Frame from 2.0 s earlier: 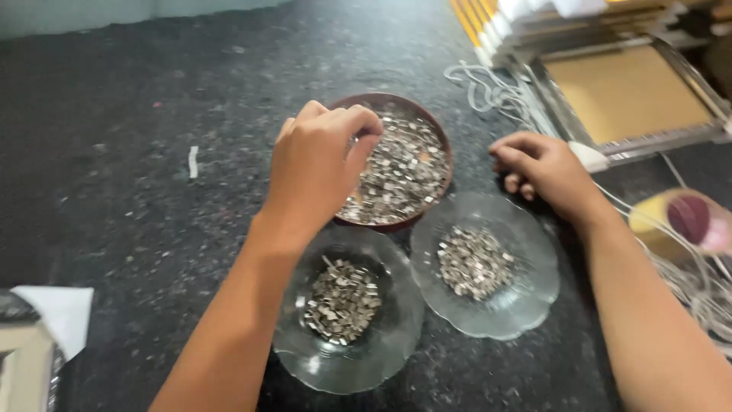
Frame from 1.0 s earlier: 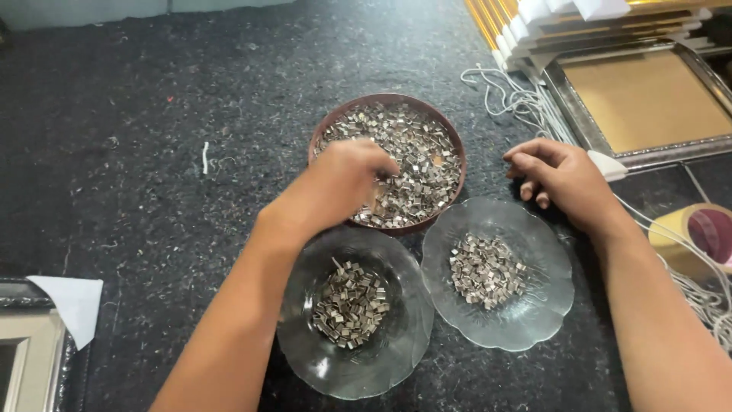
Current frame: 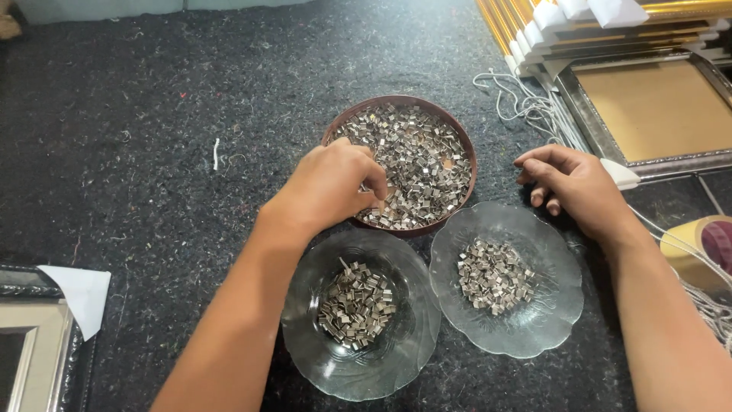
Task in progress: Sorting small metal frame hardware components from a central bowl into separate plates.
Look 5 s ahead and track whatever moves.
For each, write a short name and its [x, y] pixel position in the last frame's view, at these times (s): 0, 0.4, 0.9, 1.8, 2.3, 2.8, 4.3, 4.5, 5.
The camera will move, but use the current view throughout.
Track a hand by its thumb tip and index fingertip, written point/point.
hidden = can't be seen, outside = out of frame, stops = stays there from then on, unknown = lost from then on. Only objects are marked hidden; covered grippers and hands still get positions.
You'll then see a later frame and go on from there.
left hand: [374, 204]/[380, 205] [379, 199]/[385, 190] [370, 177]/[372, 179] [380, 204]/[383, 201] [377, 206]/[380, 207] [369, 186]/[374, 188] [358, 190]/[369, 195] [362, 194]/[373, 191] [382, 203]/[382, 201]

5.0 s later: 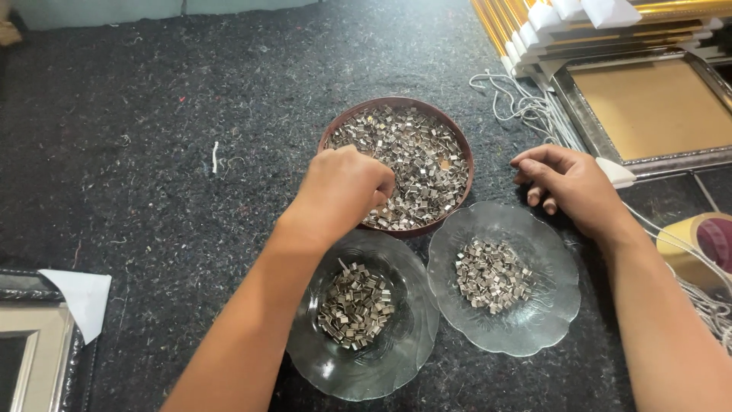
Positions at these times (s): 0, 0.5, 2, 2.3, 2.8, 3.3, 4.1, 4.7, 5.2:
left hand: [380, 203]/[380, 202] [384, 167]/[391, 166] [381, 189]/[383, 195] [366, 181]/[378, 179] [380, 204]/[390, 206] [375, 204]/[384, 207] [506, 211]/[513, 224] [359, 160]/[370, 147] [377, 160]/[388, 154]

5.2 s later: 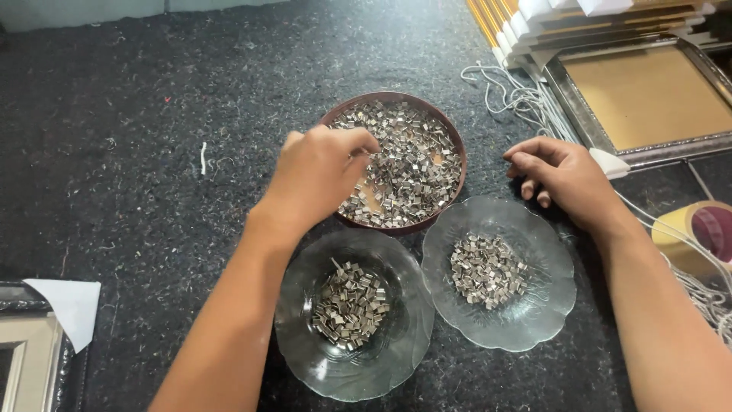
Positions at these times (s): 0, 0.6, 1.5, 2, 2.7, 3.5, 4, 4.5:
left hand: [367, 158]/[378, 152] [371, 189]/[369, 179] [370, 170]/[374, 175] [356, 178]/[370, 180] [362, 181]/[365, 183] [385, 165]/[384, 165] [447, 220]/[486, 188] [368, 189]/[373, 190]

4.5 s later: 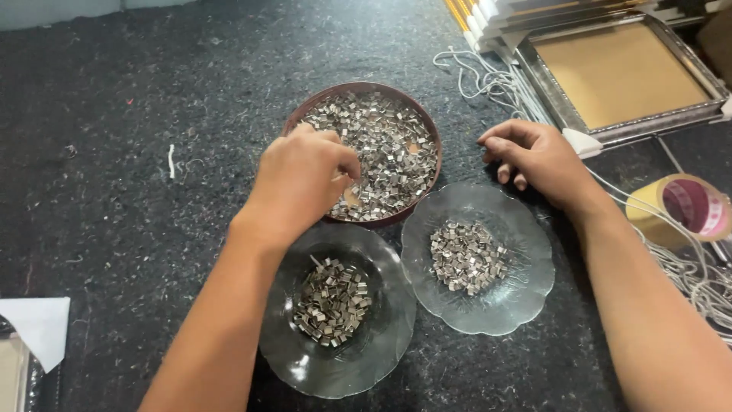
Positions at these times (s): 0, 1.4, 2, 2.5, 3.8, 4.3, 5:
left hand: [344, 183]/[349, 183] [354, 181]/[360, 176] [344, 159]/[348, 152] [389, 178]/[409, 139] [317, 164]/[329, 155] [330, 154]/[336, 154] [330, 146]/[332, 163]

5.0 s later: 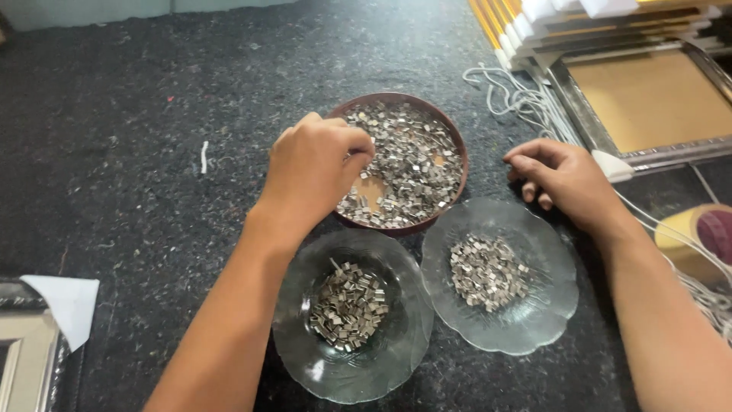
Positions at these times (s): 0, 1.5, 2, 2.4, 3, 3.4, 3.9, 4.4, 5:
left hand: [363, 153]/[363, 169] [314, 132]/[316, 131] stops
right hand: [514, 161]/[507, 162] [398, 135]/[378, 124] [413, 173]/[401, 171] [413, 178]/[406, 174] [420, 150]/[417, 152] [411, 152]/[420, 151] [405, 176]/[401, 181] [405, 185]/[401, 183] [414, 180]/[405, 179]

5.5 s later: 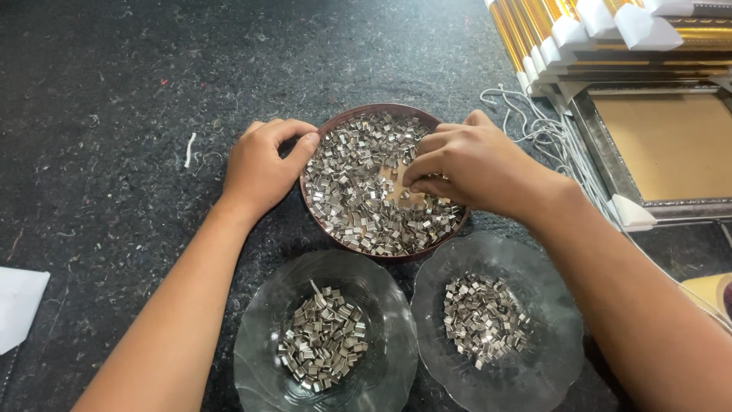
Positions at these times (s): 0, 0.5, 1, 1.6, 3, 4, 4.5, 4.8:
right hand: [417, 193]/[412, 189] [412, 192]/[419, 186] [406, 180]/[404, 179] [415, 190]/[405, 188] [415, 195]/[410, 192] [535, 247]/[536, 257] [457, 186]/[381, 200] [408, 210]/[392, 205]

